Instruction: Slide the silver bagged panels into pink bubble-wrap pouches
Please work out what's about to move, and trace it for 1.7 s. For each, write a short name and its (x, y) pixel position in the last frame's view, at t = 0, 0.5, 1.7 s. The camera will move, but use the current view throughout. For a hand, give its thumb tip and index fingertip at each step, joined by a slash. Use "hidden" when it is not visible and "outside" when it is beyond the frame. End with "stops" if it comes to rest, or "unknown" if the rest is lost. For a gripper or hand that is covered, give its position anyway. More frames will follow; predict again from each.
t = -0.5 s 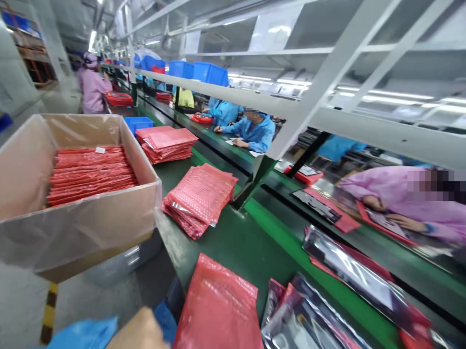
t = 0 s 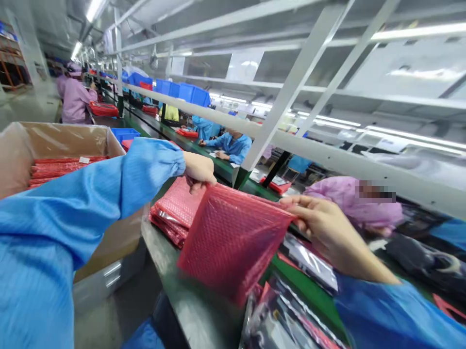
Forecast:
pink bubble-wrap pouch: (233, 238) (192, 195) (189, 198)
left hand: (211, 181)/(205, 187) (174, 208)/(174, 200) (201, 251)/(200, 252)
right hand: (286, 211)/(281, 207) (197, 226)/(191, 220) (302, 256)/(311, 283)

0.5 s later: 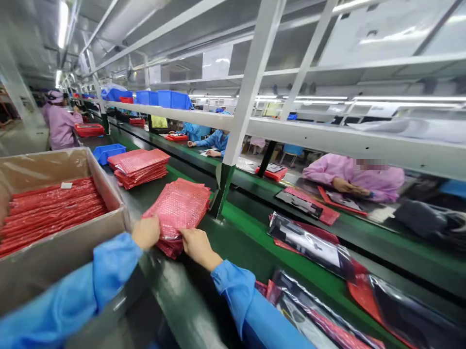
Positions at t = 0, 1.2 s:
left hand: (157, 224)/(158, 215) (193, 266)/(194, 267)
right hand: (186, 238)/(179, 233) (300, 252)/(315, 280)

